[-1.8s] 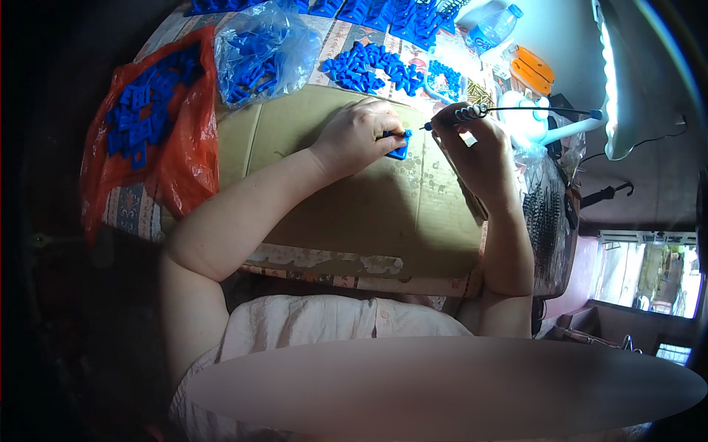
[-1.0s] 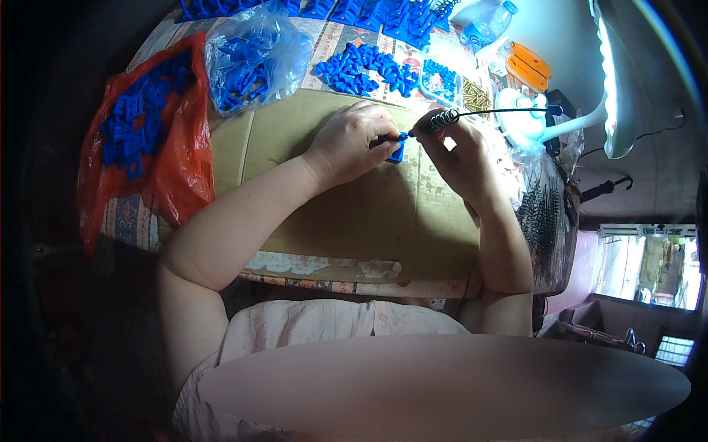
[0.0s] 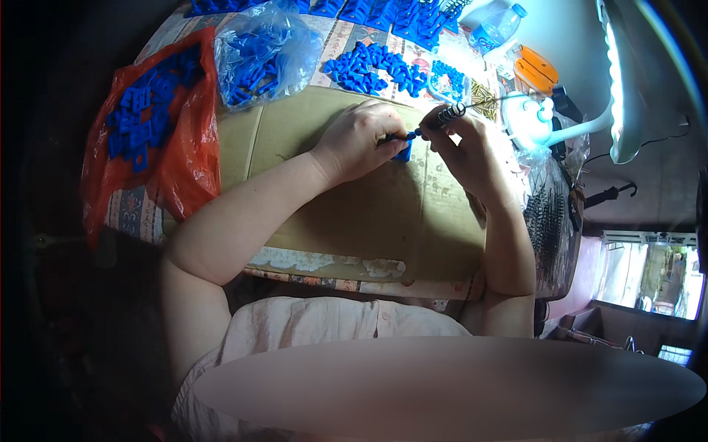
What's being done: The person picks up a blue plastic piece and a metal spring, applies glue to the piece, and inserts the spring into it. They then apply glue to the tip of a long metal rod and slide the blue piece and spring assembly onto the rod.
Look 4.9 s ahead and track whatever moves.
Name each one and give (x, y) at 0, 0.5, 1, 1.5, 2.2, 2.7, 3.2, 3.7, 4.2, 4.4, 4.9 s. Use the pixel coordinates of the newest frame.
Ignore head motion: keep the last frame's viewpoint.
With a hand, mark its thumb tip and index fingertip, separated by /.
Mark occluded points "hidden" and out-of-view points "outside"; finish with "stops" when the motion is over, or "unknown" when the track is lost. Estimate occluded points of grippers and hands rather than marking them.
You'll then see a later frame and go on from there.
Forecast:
black coiled metal rod with blue tip: (457, 109) (456, 108) (456, 106) (408, 98) (398, 82) (396, 80) (394, 84) (415, 91) (420, 78) (476, 57) (547, 26)
blue plastic base piece: (403, 149) (402, 149) (403, 149) (393, 150) (395, 148) (394, 148) (391, 148) (394, 145) (408, 148) (453, 143) (513, 103)
left hand: (398, 144)/(398, 137) (400, 142)/(399, 135) (399, 143)/(401, 132) (391, 126)/(398, 111) (380, 120)/(386, 100) (385, 117)/(389, 113) (389, 117)/(391, 110) (406, 124)/(405, 118) (419, 123)/(420, 117) (469, 113)/(466, 105) (529, 69)/(527, 63)
right hand: (427, 130)/(428, 127) (422, 125)/(432, 128) (421, 127)/(433, 133) (404, 122)/(412, 129) (400, 112)/(415, 119) (391, 116)/(411, 116) (391, 120)/(408, 112) (399, 150)/(404, 134) (402, 142)/(410, 138) (446, 137)/(458, 133) (513, 93)/(511, 87)

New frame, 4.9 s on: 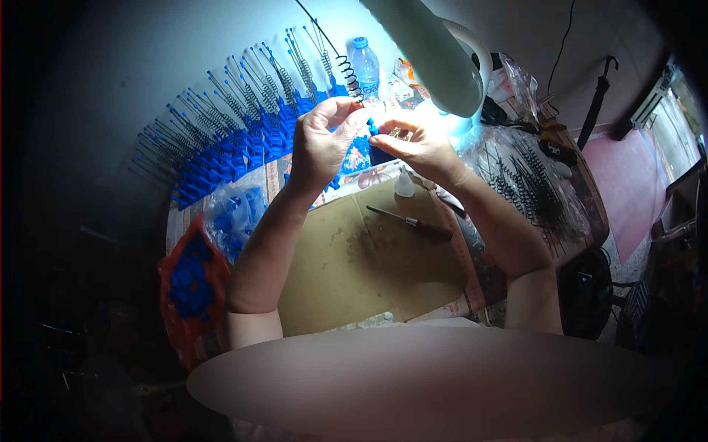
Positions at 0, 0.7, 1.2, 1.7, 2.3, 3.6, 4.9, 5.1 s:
black coiled metal rod with blue tip: (345, 65) (352, 78) (344, 77) (345, 78) (346, 78) (342, 76) (349, 78) (345, 84)
blue plastic base piece: (378, 148) (381, 142) (380, 146) (381, 149) (382, 148) (382, 148) (400, 148) (399, 149)
left hand: (362, 115)/(362, 108) (368, 120)/(370, 113) (365, 123)/(366, 118) (366, 124)/(370, 119) (365, 122)/(369, 119) (366, 122)/(372, 121) (380, 120)/(387, 121) (377, 122)/(385, 121)
right hand: (371, 142)/(371, 136) (376, 139)/(374, 128) (375, 143)/(373, 132) (376, 144)/(374, 134) (377, 141)/(373, 132) (375, 141)/(373, 131) (388, 136)/(387, 129) (390, 136)/(384, 126)

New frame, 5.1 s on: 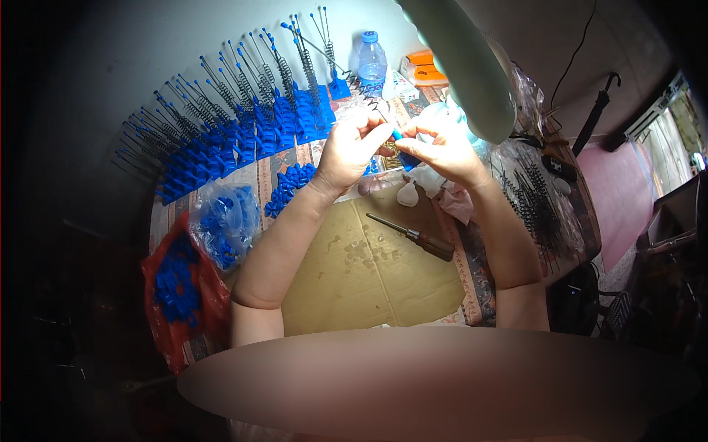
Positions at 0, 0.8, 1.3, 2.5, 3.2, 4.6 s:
black coiled metal rod with blue tip: (355, 82) (309, 120) (322, 147) (310, 198) (317, 203) (326, 196)
blue plastic base piece: (407, 158) (381, 150) (377, 151) (337, 237) stops
left hand: (387, 127)/(394, 127) (369, 150)/(369, 134) (363, 159)/(368, 150) (327, 231)/(322, 226) stops
right hand: (399, 143)/(392, 130) (385, 154)/(393, 153) (381, 166)/(388, 162) (337, 233)/(335, 224) (345, 232)/(344, 225) (342, 234)/(338, 224)

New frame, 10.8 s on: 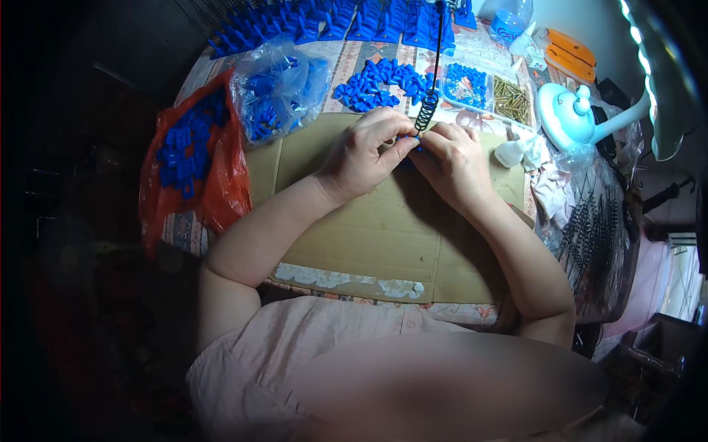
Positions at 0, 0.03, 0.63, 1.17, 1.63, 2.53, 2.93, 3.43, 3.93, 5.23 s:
black coiled metal rod with blue tip: (430, 99) (430, 99) (430, 99) (412, 98) (379, 61) (382, 63) (394, 59) (413, 61) (410, 58) (394, 86)
blue plastic base piece: (409, 155) (409, 155) (408, 158) (407, 158) (410, 167) (406, 168) (409, 166) (413, 164) (411, 169) (402, 137)
left hand: (410, 142)/(409, 134) (411, 142)/(409, 134) (411, 143)/(408, 134) (409, 141)/(406, 134) (399, 127)/(404, 129) (397, 127)/(401, 130) (397, 127)/(405, 124) (402, 133)/(409, 122) (401, 130)/(407, 124) (396, 121)/(393, 116)
right hand: (415, 156)/(418, 145) (415, 156)/(418, 145) (415, 157)/(418, 146) (411, 153)/(417, 146) (406, 154)/(412, 149) (404, 154)/(409, 152) (409, 149)/(410, 151) (417, 144)/(405, 143) (417, 146)/(398, 149) (417, 154)/(420, 142)

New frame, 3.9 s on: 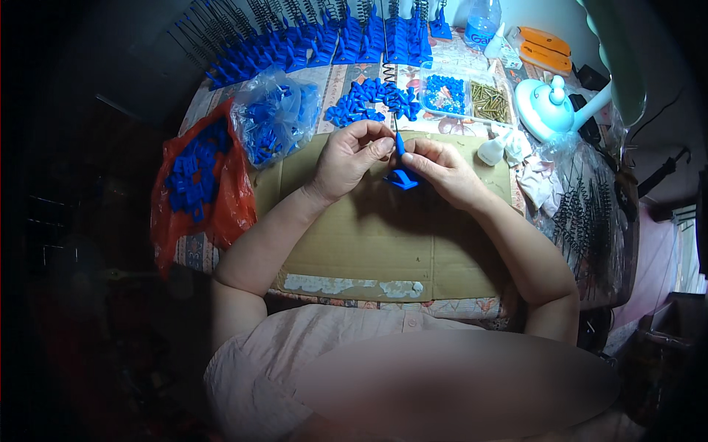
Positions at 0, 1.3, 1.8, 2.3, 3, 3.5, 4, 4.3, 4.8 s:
black coiled metal rod with blue tip: (391, 76) (380, 103) (346, 97) (341, 101) (341, 98) (353, 104) (361, 102) stops
blue plastic base piece: (402, 177) (392, 149) (379, 147) (377, 153) (380, 151) (383, 152) stops
left hand: (389, 142)/(395, 136) (385, 135)/(382, 131) (367, 134)/(368, 131) (363, 139)/(365, 134) (366, 135)/(368, 132) (374, 138)/(373, 134) (384, 140)/(376, 140) stops
right hand: (404, 156)/(389, 160) (408, 163)/(409, 152) (392, 169)/(393, 157) (388, 168)/(389, 158) (388, 167)/(388, 160) (391, 169)/(393, 163) (398, 170)/(399, 162) stops

